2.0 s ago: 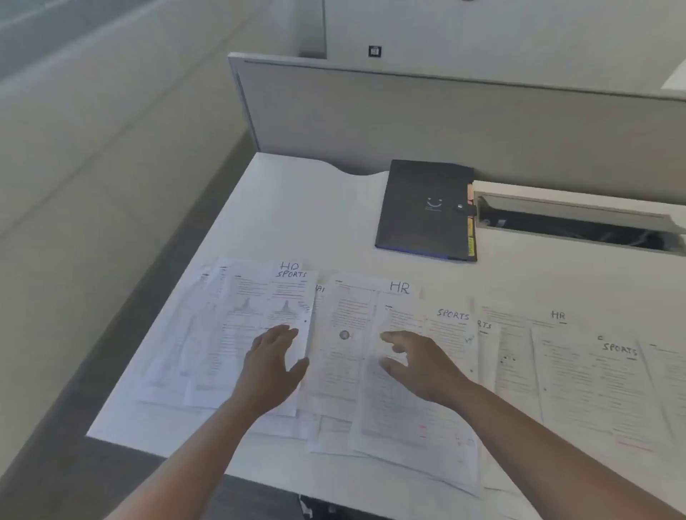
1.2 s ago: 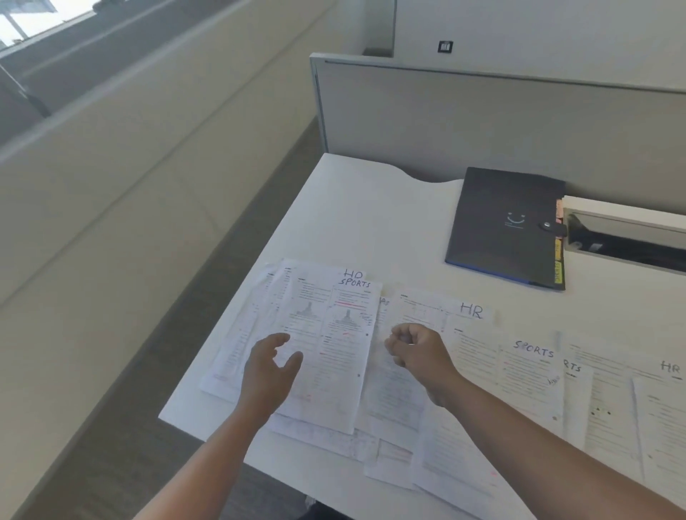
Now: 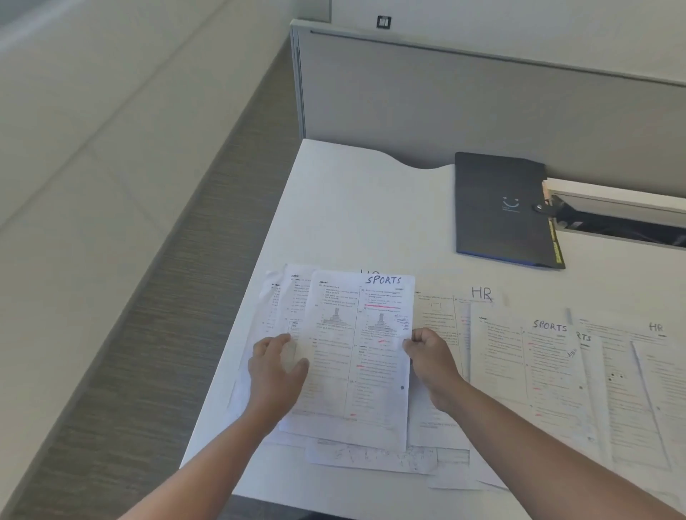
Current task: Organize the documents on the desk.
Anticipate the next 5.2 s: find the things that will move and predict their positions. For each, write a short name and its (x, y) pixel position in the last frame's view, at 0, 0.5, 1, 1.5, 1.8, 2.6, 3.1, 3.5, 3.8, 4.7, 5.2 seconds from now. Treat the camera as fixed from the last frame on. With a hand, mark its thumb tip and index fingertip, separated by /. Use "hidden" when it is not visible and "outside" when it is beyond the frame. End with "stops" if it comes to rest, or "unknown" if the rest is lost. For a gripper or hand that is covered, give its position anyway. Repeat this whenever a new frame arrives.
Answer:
SPORTS sheet with peak diagrams: (354, 356) (378, 357) (367, 375) (375, 367) (386, 360) (392, 369) (396, 369) (407, 363) (388, 373) (386, 372) (379, 370)
HR sheet with printed text: (305, 343) (305, 343) (310, 349) (301, 334) (297, 355) (290, 355) (288, 345) (295, 353) (294, 353) (291, 348) (289, 347)
left hand: (302, 360)/(287, 335) (298, 361)/(273, 335) (306, 373)/(275, 344) (258, 346)/(260, 360) (254, 379)/(250, 389) (241, 366)/(244, 375) (239, 356)/(240, 364) (245, 359)/(245, 367) (248, 358)/(246, 369) (246, 352)/(247, 360) (247, 350)/(236, 347)
right hand: (407, 342)/(400, 342) (434, 342)/(422, 340) (419, 360)/(410, 350) (425, 355)/(417, 353) (433, 356)/(425, 351) (439, 358)/(433, 353) (449, 356)/(438, 357) (456, 358)/(446, 353) (438, 363)/(429, 359) (437, 360)/(428, 361) (431, 354)/(421, 358)

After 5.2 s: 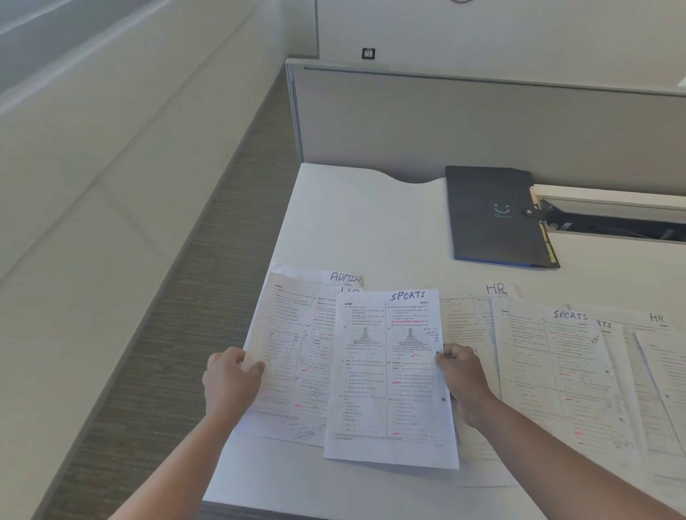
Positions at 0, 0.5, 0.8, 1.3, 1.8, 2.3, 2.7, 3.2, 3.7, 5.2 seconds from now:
SPORTS sheet with peak diagrams: (389, 375) (377, 373) (329, 367) (308, 376) (316, 302) stops
HR sheet with printed text: (300, 360) (301, 359) (318, 288) stops
FINANCE sheet with pencil notes: (398, 376) (398, 376) (398, 376) (398, 376) (398, 376) (398, 376) (398, 376) (411, 374) (477, 318) (298, 389)
HR sheet with circle diagrams: (474, 354) (474, 354) (474, 354) (474, 354) (474, 354) (474, 354) (497, 372) (433, 355) stops
left hand: (260, 363)/(250, 361) (266, 359)/(248, 355) (296, 360)/(268, 332) (307, 389)/(278, 346) (312, 393)/(284, 351) (313, 392)/(284, 344) (313, 387)/(306, 333) (327, 400)/(334, 356) (364, 354)/(351, 351) (409, 394)/(396, 369)
right hand: (438, 356)/(429, 360) (424, 355)/(414, 356) (380, 358)/(369, 352) (357, 359)/(349, 352) (407, 380)/(435, 349) (417, 377)/(426, 349) (455, 380)/(462, 369) (429, 378)/(433, 390) (506, 339)/(506, 354) (480, 391)/(475, 395)

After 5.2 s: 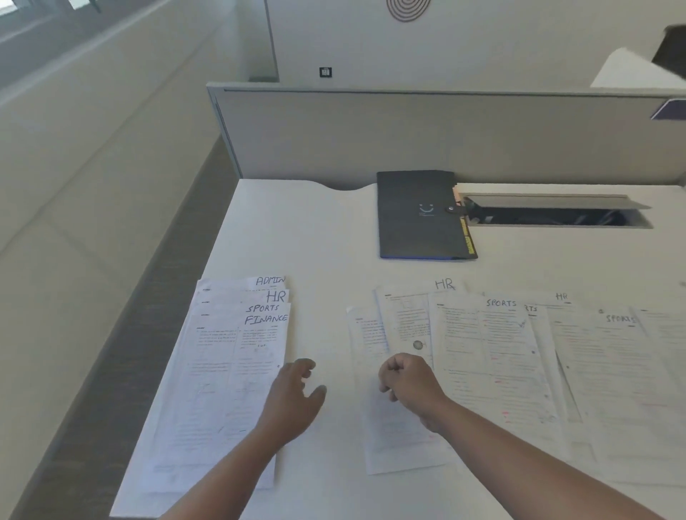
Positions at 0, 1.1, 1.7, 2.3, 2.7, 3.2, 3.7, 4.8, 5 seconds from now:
SPORTS sheet with blue scribbles: (493, 373) (463, 373) (448, 370) (445, 364) (449, 372) (452, 368) (454, 363) (362, 372) (361, 371)
HR sheet with circle diagrams: (416, 356) (416, 356) (416, 356) (416, 356) (487, 313) (477, 325) (393, 347) (359, 283) (355, 283)
ADMIN sheet with red marks: (394, 397) (394, 397) (384, 369) (355, 334) (357, 275) stops
left hand: (322, 388)/(313, 366) (427, 374)/(408, 359) (389, 364)/(355, 343) (360, 334)/(329, 312) (403, 336)/(375, 324) (376, 337)/(384, 343) (312, 345)/(317, 352) (318, 335)/(312, 339) (320, 340)/(314, 339)
right hand: (389, 379)/(384, 382) (538, 359)/(535, 361) (512, 350)/(504, 355) (501, 344)/(493, 350) (504, 352)/(495, 354) (508, 355)/(500, 355) (502, 345)/(494, 347) (415, 358)/(410, 352) (412, 355)/(412, 349)

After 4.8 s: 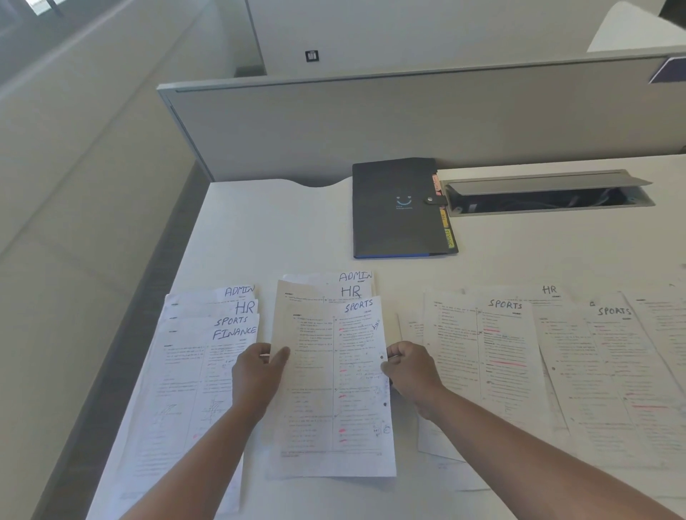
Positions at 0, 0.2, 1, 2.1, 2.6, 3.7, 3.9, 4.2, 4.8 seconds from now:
SPORTS sheet with blue scribbles: (333, 384) (332, 383) (332, 310) stops
SPORTS sheet with red underlines: (482, 373) (482, 373) (482, 373) (449, 362) (431, 336) (331, 404) stops
left hand: (284, 349)/(278, 353) (286, 354)/(280, 353) (284, 354)/(270, 353) (446, 429)/(419, 407) (419, 390)/(401, 403) (325, 386)/(302, 362) (390, 390)/(374, 366) (477, 415)/(457, 385) (513, 404)/(475, 380)
right hand: (387, 368)/(380, 363) (383, 365)/(383, 358) (397, 383)/(400, 374) (553, 438)/(556, 423) (539, 407)/(524, 412) (429, 407)/(428, 397) (468, 405)/(467, 396) (562, 397)/(561, 387) (638, 394)/(656, 364)

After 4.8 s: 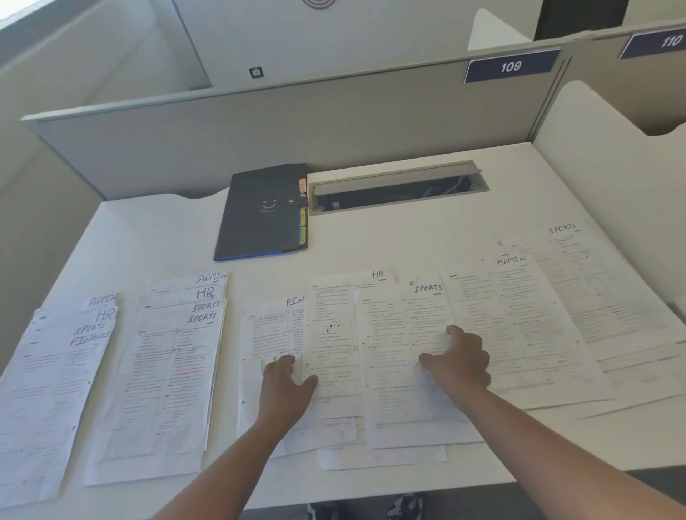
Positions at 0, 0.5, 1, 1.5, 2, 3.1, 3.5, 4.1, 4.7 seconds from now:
HR sheet with dot diagrams: (343, 343) (342, 342) (305, 343) (293, 354) (345, 341) (303, 340) (303, 340) (292, 279) (292, 279)
FINANCE sheet with magnet diagram: (281, 370) (281, 370) (281, 370) (281, 370) (275, 362) (293, 269) stops
left hand: (315, 377)/(293, 360) (312, 369)/(308, 377) (256, 384)/(264, 378) (244, 392)/(252, 392) (280, 400)/(266, 367) (264, 364)/(257, 340) (271, 375)/(260, 341) (306, 370)/(298, 342) (370, 372)/(355, 367)
right hand: (422, 357)/(448, 331) (418, 362)/(441, 331) (344, 349)/(368, 332) (340, 355)/(336, 358) (393, 349)/(379, 351) (333, 344)/(324, 339) (332, 340)/(324, 335) (386, 351)/(389, 339) (454, 360)/(455, 346)

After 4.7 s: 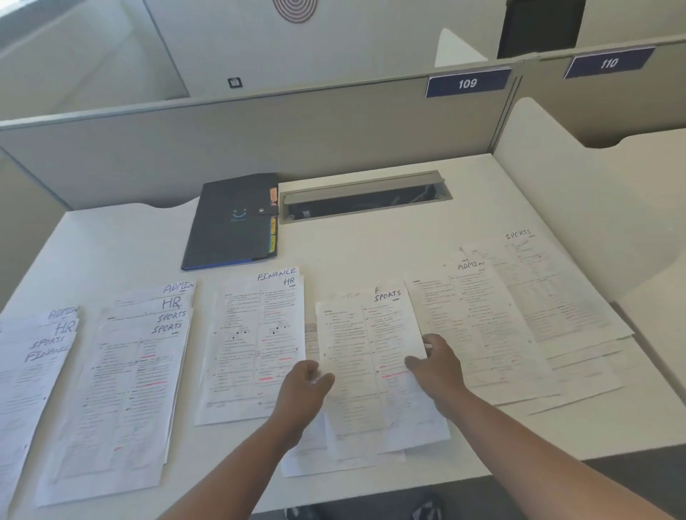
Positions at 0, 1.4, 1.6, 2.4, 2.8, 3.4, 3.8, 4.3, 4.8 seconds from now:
SPORTS sheet with long red underline: (375, 368) (250, 365) stops
FINANCE sheet with black banners: hidden (375, 356) (375, 356) (375, 356) (375, 356) (385, 346) (399, 334) (409, 330) (396, 353)
ADMIN sheet with small gray stamp: (316, 440) (316, 440) (316, 440) (316, 440) (316, 440) (328, 385) (351, 377) (354, 337) (365, 281)
left hand: (332, 377)/(320, 372) (202, 369)/(203, 363) (204, 366)/(199, 358) (362, 407)/(347, 380) (393, 469)/(372, 393) (396, 465)/(355, 388) (413, 453)/(381, 381) (399, 404)/(382, 350) (363, 371)/(346, 357)
right hand: (414, 361)/(415, 348) (338, 363)/(339, 357) (347, 368)/(348, 360) (433, 387)/(432, 379) (420, 412)/(409, 383) (431, 402)/(403, 374) (454, 413)/(437, 389) (464, 400)/(448, 388) (437, 439)/(417, 424)

